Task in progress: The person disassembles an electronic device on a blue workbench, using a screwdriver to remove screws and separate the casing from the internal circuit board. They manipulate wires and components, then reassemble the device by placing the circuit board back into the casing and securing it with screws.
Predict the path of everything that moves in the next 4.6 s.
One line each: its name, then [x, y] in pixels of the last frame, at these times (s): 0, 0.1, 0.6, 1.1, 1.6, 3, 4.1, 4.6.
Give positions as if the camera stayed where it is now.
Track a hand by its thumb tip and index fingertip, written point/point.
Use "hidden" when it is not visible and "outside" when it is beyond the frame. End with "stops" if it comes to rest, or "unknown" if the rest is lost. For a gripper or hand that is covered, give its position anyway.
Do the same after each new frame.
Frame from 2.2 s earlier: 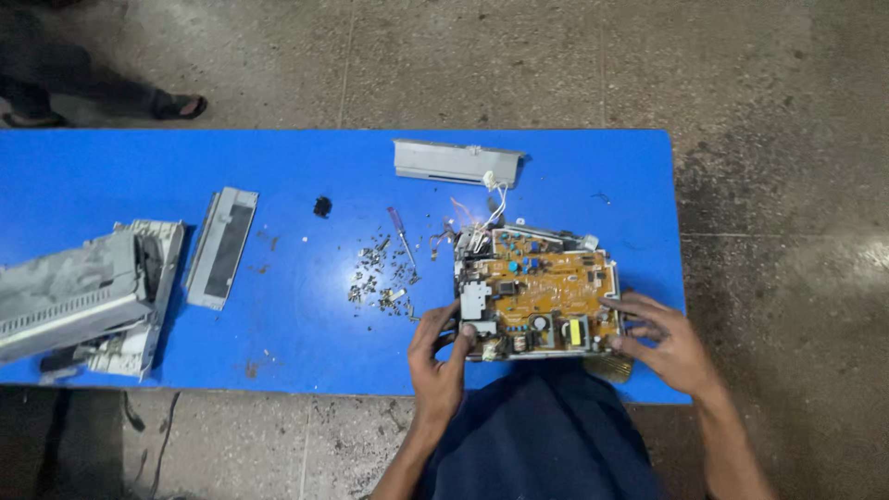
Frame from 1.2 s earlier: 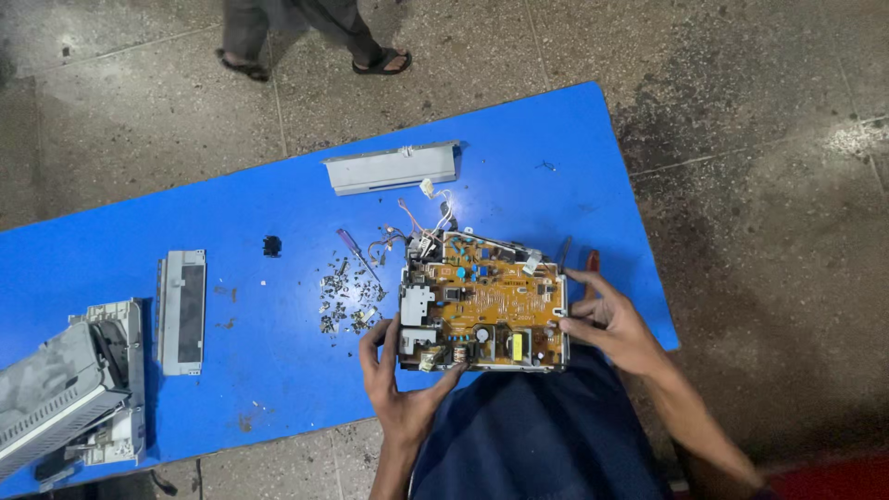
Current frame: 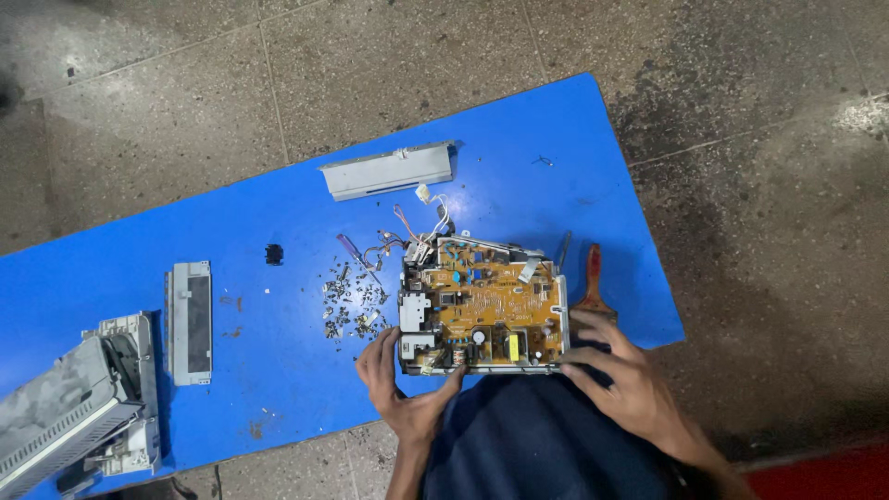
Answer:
printer chassis with orange circuit board: [483, 307] [482, 306] [491, 306] [490, 303] [503, 314] [495, 309] [523, 287] [523, 287]
left hand: [460, 366]/[396, 334] [458, 365]/[394, 332] [459, 365]/[399, 329] [396, 330]/[399, 314] [424, 356]/[421, 336] [432, 343]/[403, 312] [364, 346]/[359, 339] [384, 345]/[377, 334]
right hand: [564, 374]/[564, 357] [563, 378]/[563, 361] [567, 338]/[576, 288] [575, 330]/[580, 280] [586, 311]/[582, 271] [561, 290]/[557, 253] [616, 302]/[613, 283] [616, 323]/[623, 305]

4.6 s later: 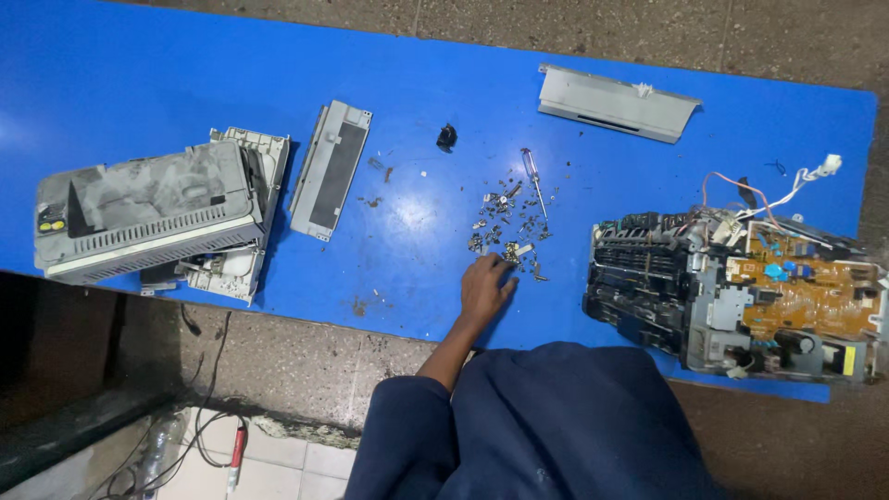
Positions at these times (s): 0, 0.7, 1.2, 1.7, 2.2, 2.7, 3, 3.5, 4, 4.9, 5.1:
printer chassis with orange circuit board: [743, 299] [743, 299] [701, 290] [558, 265] [463, 253] [552, 321] [600, 332] [616, 277] [623, 294] stops
large red and white screwdriver: outside [888, 352] hidden hidden hidden hidden hidden hidden outside outside outside
left hand: [515, 282]/[511, 268] [512, 268]/[518, 258] [528, 281]/[526, 278] [449, 263]/[455, 260] [371, 236]/[380, 236] [449, 270]/[458, 267] [493, 269]/[500, 271] [504, 235]/[510, 236] [458, 263]/[461, 255] [535, 391]/[541, 376] [536, 390]/[540, 382]
right hand: [795, 364]/[807, 349] [815, 342]/[824, 330] [754, 289]/[758, 278] [605, 253]/[611, 244] [528, 255]/[536, 248] [582, 278]/[589, 272] [624, 301]/[631, 295] [644, 310]/[651, 305] outside outside outside

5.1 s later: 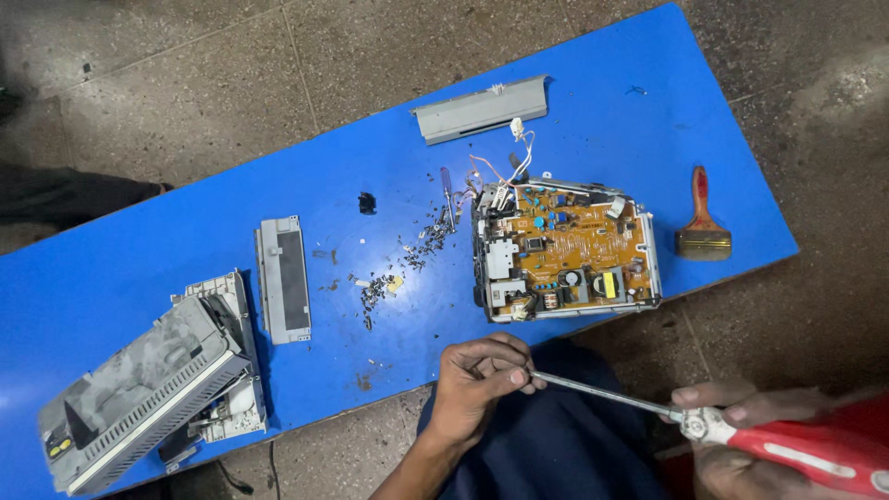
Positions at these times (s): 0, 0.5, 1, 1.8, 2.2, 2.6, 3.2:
large red and white screwdriver: [743, 436] [738, 404] [610, 304] [560, 293] [566, 276] [601, 285] [627, 285]
small screw: [529, 372] [526, 348] hidden hidden hidden hidden hidden
left hand: [524, 375]/[525, 366] [520, 355]/[512, 321] [511, 304]/[540, 286] [523, 313]/[533, 278] [538, 296]/[530, 278] [565, 294]/[559, 271] [566, 299]/[584, 260]
right hand: [780, 467]/[784, 404] [715, 415]/[722, 377] [592, 327]/[613, 268] [589, 341]/[579, 289] [583, 321]/[608, 241] [607, 326]/[610, 258] [632, 304]/[612, 277]

